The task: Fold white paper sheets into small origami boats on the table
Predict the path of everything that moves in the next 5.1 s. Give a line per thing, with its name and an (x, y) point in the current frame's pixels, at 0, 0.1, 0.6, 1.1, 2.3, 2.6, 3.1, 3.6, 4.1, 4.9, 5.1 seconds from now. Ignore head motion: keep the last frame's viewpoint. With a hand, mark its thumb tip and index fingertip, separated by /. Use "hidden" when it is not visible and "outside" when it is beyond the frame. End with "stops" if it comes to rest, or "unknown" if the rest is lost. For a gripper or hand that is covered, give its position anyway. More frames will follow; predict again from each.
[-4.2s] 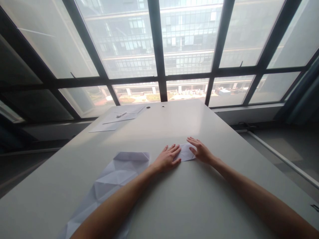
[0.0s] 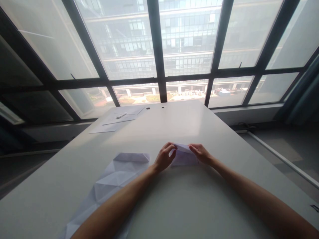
left hand: (176, 151)/(178, 151) (175, 151)/(178, 150) (175, 151)/(178, 147) (177, 154)/(178, 155) (177, 157)/(181, 150) stops
right hand: (189, 147)/(189, 154) (187, 152)/(187, 154) (191, 145)/(188, 144) (195, 147)/(191, 145) (186, 155)/(181, 152) (186, 155)/(181, 151) (186, 155)/(181, 151) (186, 155)/(181, 151) (187, 155)/(182, 149) (193, 144)/(191, 138) (192, 145)/(190, 139)

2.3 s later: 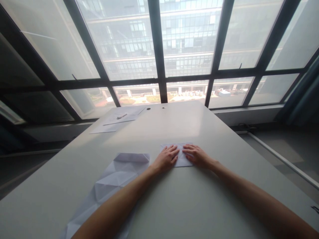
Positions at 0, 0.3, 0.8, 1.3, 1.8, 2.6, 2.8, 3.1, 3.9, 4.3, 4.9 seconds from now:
left hand: (177, 158)/(181, 151) (177, 157)/(181, 151) (177, 157)/(180, 150) (177, 157)/(180, 149) (177, 158)/(180, 151) (177, 158)/(179, 149) (177, 158)/(179, 149) (177, 157)/(177, 144) (177, 158)/(181, 150) (179, 156)/(180, 152) (178, 158)/(180, 149)
right hand: (187, 156)/(181, 152) (186, 156)/(181, 152) (186, 156)/(181, 152) (186, 156)/(181, 152) (187, 156)/(182, 149) (193, 145)/(191, 138) (193, 146)/(190, 140) (192, 145)/(190, 137) (187, 152)/(185, 154) (186, 155)/(185, 156) (186, 157)/(180, 151)

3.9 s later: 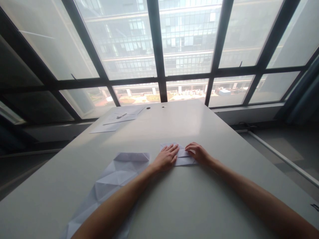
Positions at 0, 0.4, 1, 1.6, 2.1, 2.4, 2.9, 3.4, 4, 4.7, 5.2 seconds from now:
right hand: (187, 151)/(185, 153) (186, 154)/(185, 155) (186, 156)/(180, 150) (187, 154)/(180, 150) (187, 154)/(180, 149) (186, 155)/(180, 150) (186, 155)/(180, 150) (186, 156)/(179, 152) (186, 158)/(179, 156) stops

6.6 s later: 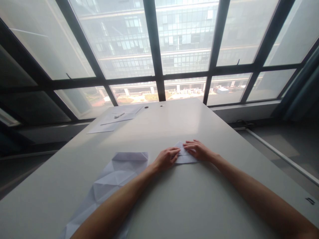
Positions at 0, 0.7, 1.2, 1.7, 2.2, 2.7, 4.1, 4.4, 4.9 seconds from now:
small folded white paper sheet: (181, 154) (185, 157) (186, 158) (186, 159) (185, 159) (184, 158) (183, 161) stops
left hand: (178, 155)/(183, 150) (181, 161)/(184, 158) (181, 162)/(185, 158) (181, 161)/(185, 159) (177, 152)/(182, 150) (177, 157)/(183, 153) (178, 155)/(183, 154) (178, 159)/(184, 156) (180, 164)/(185, 156)

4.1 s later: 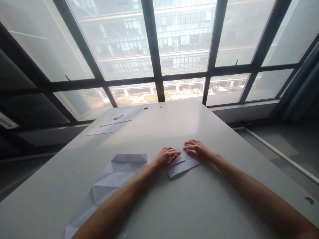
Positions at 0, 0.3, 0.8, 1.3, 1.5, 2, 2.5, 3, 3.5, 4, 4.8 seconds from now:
small folded white paper sheet: (182, 162) (183, 163) (184, 163) (184, 162) (184, 162) (183, 156) (183, 156) (182, 156) (181, 155) stops
left hand: (178, 156)/(183, 154) (178, 160)/(184, 157) (180, 165)/(185, 156) (180, 164)/(185, 156) (180, 164)/(185, 156) (176, 156)/(179, 158) (179, 163)/(181, 160) (181, 166)/(181, 160) (176, 154)/(179, 151) (172, 154)/(176, 153) (180, 166)/(185, 154)
right hand: (188, 152)/(183, 150) (187, 152)/(183, 152) (187, 154)/(184, 152) (191, 148)/(187, 141) (191, 148)/(186, 144) (189, 150)/(186, 153) (189, 154)/(185, 154) (187, 160)/(185, 156) (191, 152)/(185, 152) (190, 152)/(186, 150) (187, 152)/(187, 151)

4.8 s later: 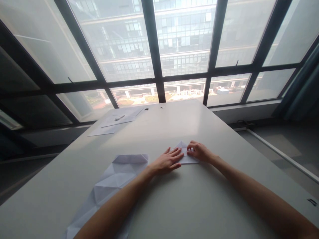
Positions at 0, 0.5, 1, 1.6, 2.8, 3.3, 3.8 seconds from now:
small folded white paper sheet: (183, 154) (183, 154) (183, 154) (184, 154) (182, 148) stops
left hand: (181, 166)/(186, 155) (181, 167)/(186, 154) (181, 167)/(186, 155) (181, 166)/(186, 155) (171, 148)/(173, 145) stops
right hand: (188, 152)/(188, 152) (188, 153)/(186, 155) (190, 152)/(187, 153) (190, 152)/(189, 148) (189, 146)/(191, 142) (189, 146)/(190, 139) (192, 144)/(192, 138)

